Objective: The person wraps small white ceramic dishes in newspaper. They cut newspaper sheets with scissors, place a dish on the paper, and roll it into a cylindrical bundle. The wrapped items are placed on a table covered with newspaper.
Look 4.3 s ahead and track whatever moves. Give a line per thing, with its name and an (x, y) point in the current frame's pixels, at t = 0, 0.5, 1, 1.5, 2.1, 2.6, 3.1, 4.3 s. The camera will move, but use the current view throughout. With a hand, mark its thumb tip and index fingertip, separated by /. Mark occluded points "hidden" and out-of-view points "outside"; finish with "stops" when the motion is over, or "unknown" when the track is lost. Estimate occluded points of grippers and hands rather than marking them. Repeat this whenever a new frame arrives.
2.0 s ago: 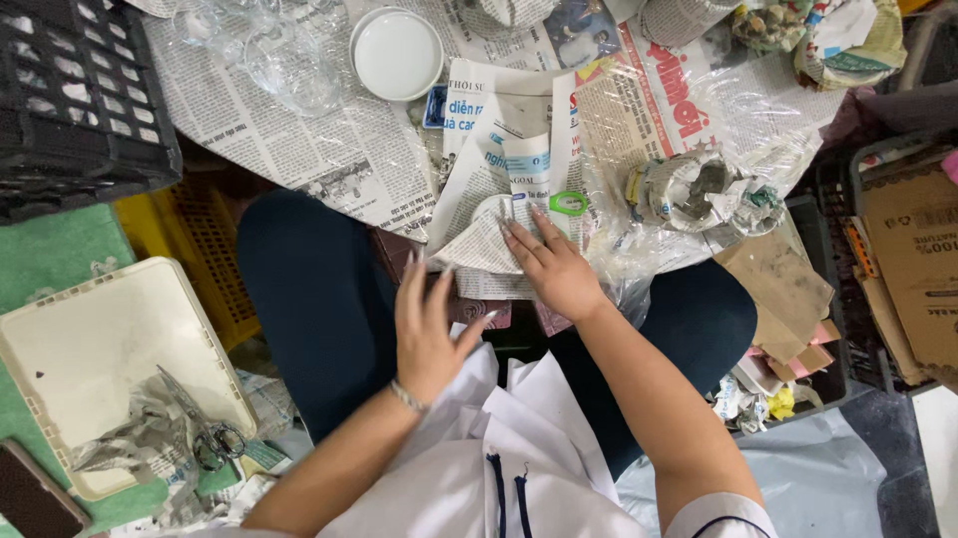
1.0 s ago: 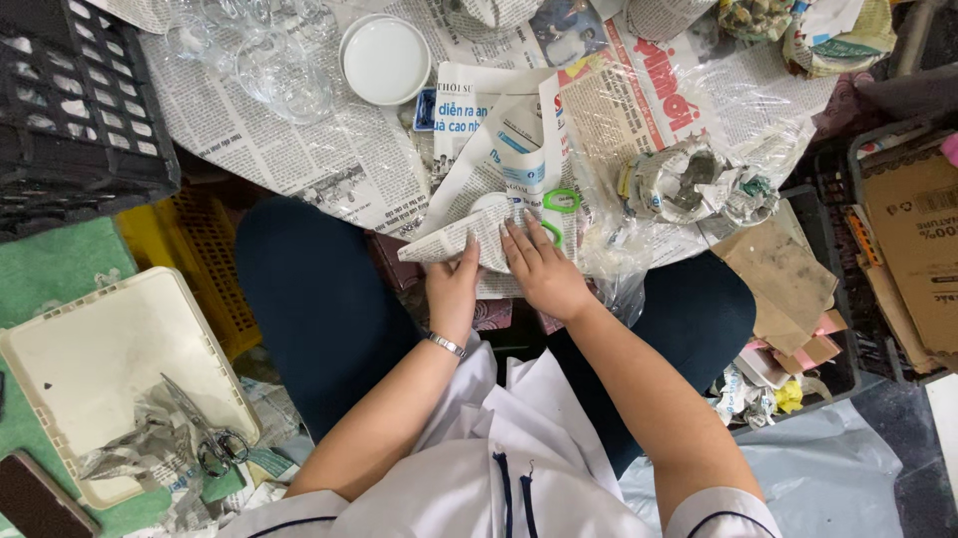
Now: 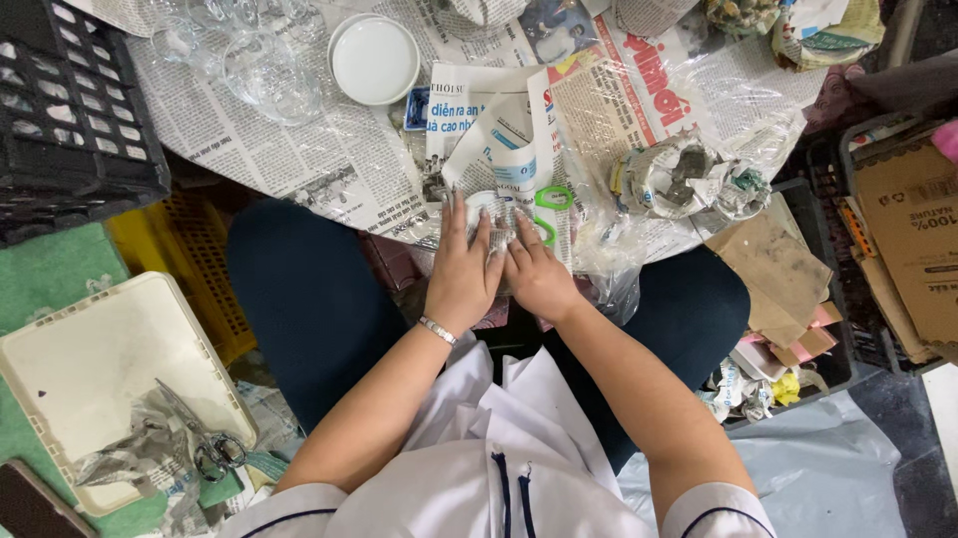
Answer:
small white dish wrapped in newspaper: (494, 202) (495, 204) (462, 245) (463, 278) (483, 285) (497, 310) (491, 327) (488, 375)
left hand: (502, 251)/(485, 212) (488, 243)/(465, 195) (458, 289)/(466, 272) (469, 321)/(480, 307) (485, 337)/(491, 316) (500, 350)/(504, 325) (498, 363)/(505, 323) (498, 380)/(510, 361)
right hand: (511, 265)/(509, 247) (512, 266)/(500, 239) (498, 317)/(481, 289) (506, 367)/(486, 334) (503, 345)/(532, 283) (534, 313)/(526, 300) (521, 378)/(503, 341) (508, 414)/(479, 347)

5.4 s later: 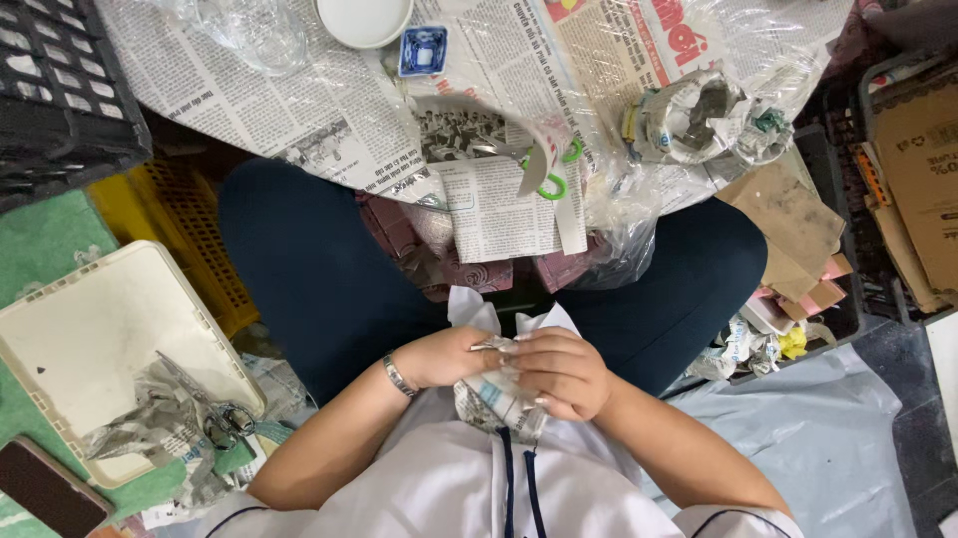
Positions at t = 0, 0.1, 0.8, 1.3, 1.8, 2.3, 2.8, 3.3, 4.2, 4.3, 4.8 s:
small white dish wrapped in newspaper: (498, 392) (499, 395) (550, 334) (509, 284) (506, 275) (520, 206) (517, 119) outside outside outside outside
newspaper sheet with blue headline: (494, 176) (494, 176) (494, 176) (494, 176) (494, 176) (494, 176) (494, 176) (510, 140) (503, 147) (499, 150) (494, 152)
left hand: (502, 357)/(508, 364) (507, 358)/(517, 366) (502, 305)/(539, 302) (479, 270)/(481, 252) (477, 252)/(479, 239) (485, 180)/(487, 183) (468, 149)/(459, 114) (432, 167)/(439, 146) (466, 182)/(465, 163) (470, 182)/(467, 160) (493, 219)/(481, 181)
right hand: (537, 392)/(521, 376) (534, 394)/(522, 383) (620, 291)/(582, 306) (547, 250)/(541, 246) (532, 239)/(520, 247) (557, 180)/(539, 202) (579, 91)/(554, 109) outside outside outside (537, 173)/(550, 128)

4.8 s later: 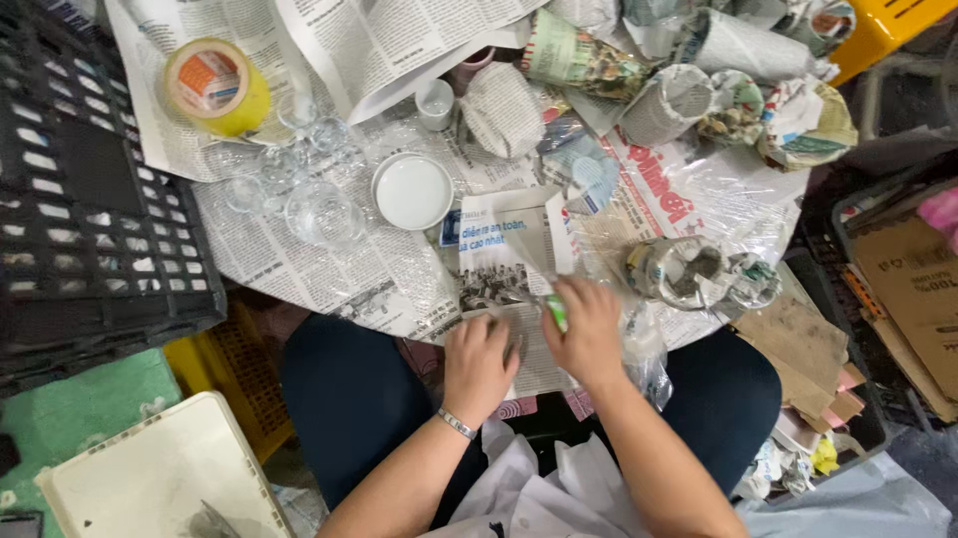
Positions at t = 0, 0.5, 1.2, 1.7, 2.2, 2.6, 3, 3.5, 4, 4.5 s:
newspaper sheet with blue headline: (509, 284) (513, 284) (536, 278) (537, 275) (533, 275) (533, 270) (527, 266) (523, 300) (527, 303) (533, 305)
green-handled scissors: (551, 303) (565, 301) (610, 291) (618, 278) stops
left hand: (512, 342)/(499, 310) (495, 318)/(464, 277) (483, 317)/(466, 299) (479, 313)/(456, 282) (473, 316)/(446, 279) (459, 304)/(459, 291) (465, 304)/(466, 295) (466, 319)/(447, 281) (531, 354)/(524, 301) (528, 353)/(524, 303)
right hand: (549, 305)/(558, 270) (557, 319)/(584, 289) (596, 307)/(596, 274) (535, 362)/(564, 309) (573, 377)/(566, 329) (608, 361)/(602, 313) (597, 365)/(589, 315) (531, 370)/(543, 307) (471, 113)/(452, 99) (466, 89)/(446, 58)

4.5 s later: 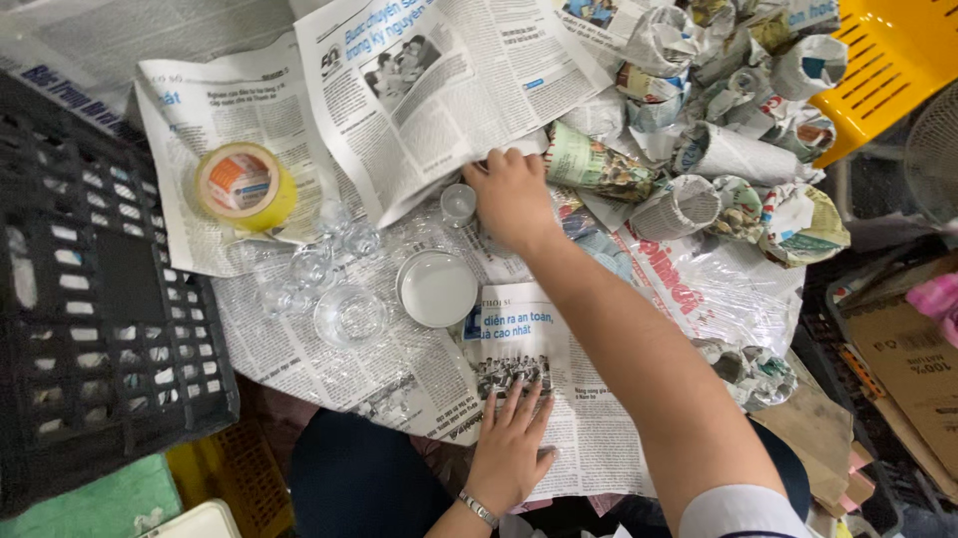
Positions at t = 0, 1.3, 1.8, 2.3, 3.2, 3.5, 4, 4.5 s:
newspaper sheet with blue headline: (551, 392) (540, 389) (540, 371) (559, 352) (539, 368) (531, 364) stops
white ceramic cup: hidden hidden (554, 269) (577, 391) (572, 424) (564, 451) (573, 426) (564, 409)
left hand: (556, 452)/(548, 398) (554, 449)/(548, 393) (553, 441)/(542, 381) (553, 444)/(524, 369) (569, 453)/(586, 391) (570, 477)/(566, 418) (582, 458)/(574, 398) (551, 443)/(551, 385)
right hand: (488, 198)/(469, 171) (450, 178)/(444, 172) (578, 314)/(581, 296) (592, 431)/(579, 413) (617, 453)/(641, 436) (614, 438)/(628, 416) (629, 448)/(654, 423) (569, 478)/(558, 425)

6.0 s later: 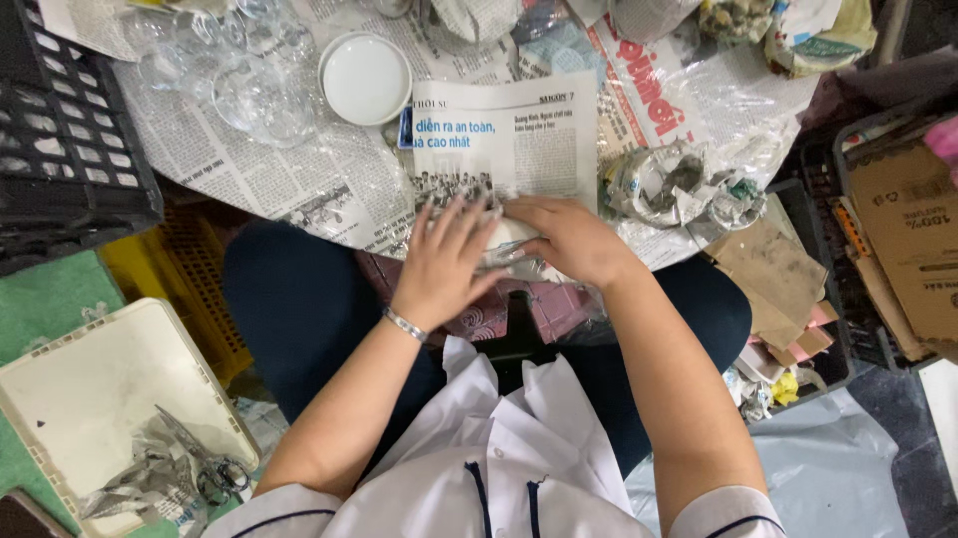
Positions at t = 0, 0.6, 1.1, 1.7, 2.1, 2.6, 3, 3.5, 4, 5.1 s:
newspaper sheet with blue headline: (504, 172) (504, 173) (508, 177) (480, 187) (482, 193) (482, 187) (487, 189) (484, 198) (492, 195) (492, 206)
left hand: (502, 273)/(494, 216) (500, 249)/(511, 218) (498, 248)/(507, 198) (487, 278)/(479, 217) (482, 259)/(462, 201) (484, 255)/(459, 198) (483, 255)/(459, 197) (481, 258)/(461, 199) (485, 260)/(467, 200) (485, 260)/(471, 200)
right hand: (523, 253)/(506, 207) (520, 228)/(510, 195) (525, 290)/(510, 256) (514, 267)/(500, 223) (546, 276)/(586, 214) (551, 258)/(559, 243) (559, 264)/(563, 253) (568, 263)/(566, 256) (573, 267)/(573, 260) (685, 264)/(695, 263)

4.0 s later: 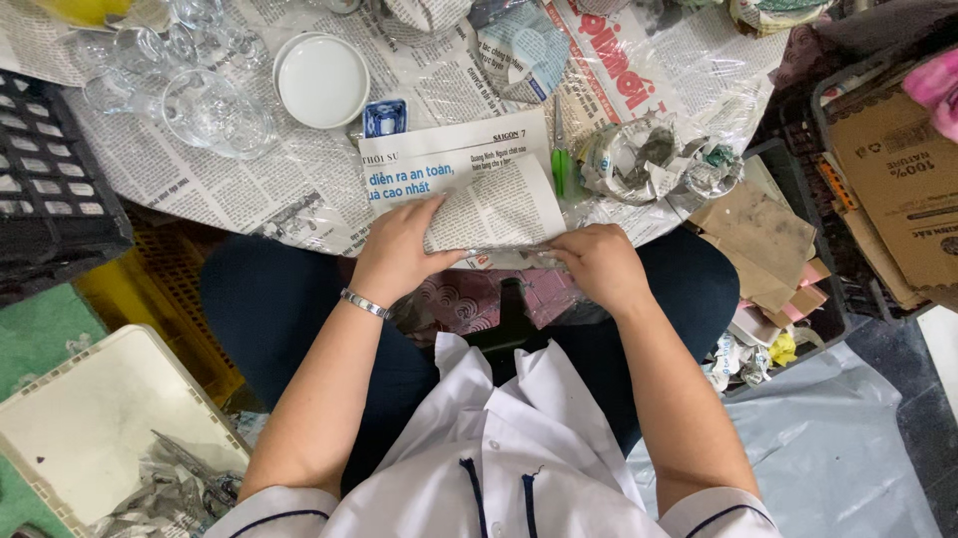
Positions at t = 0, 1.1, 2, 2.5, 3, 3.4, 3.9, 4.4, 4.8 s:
left hand: (463, 254)/(439, 194) (464, 254)/(443, 194) (465, 254)/(443, 195) (466, 255)/(444, 195) (463, 270)/(453, 206) (465, 279)/(462, 220) (464, 277)/(453, 208) (456, 232)/(459, 176) (449, 239)/(448, 162)
right hand: (554, 252)/(554, 245) (669, 238)/(679, 236) (647, 233)/(667, 252) (648, 233)/(648, 257) (495, 266)/(483, 215) (484, 290)/(475, 219) (484, 264)/(472, 195) (485, 248)/(478, 164) (484, 235)/(467, 166)

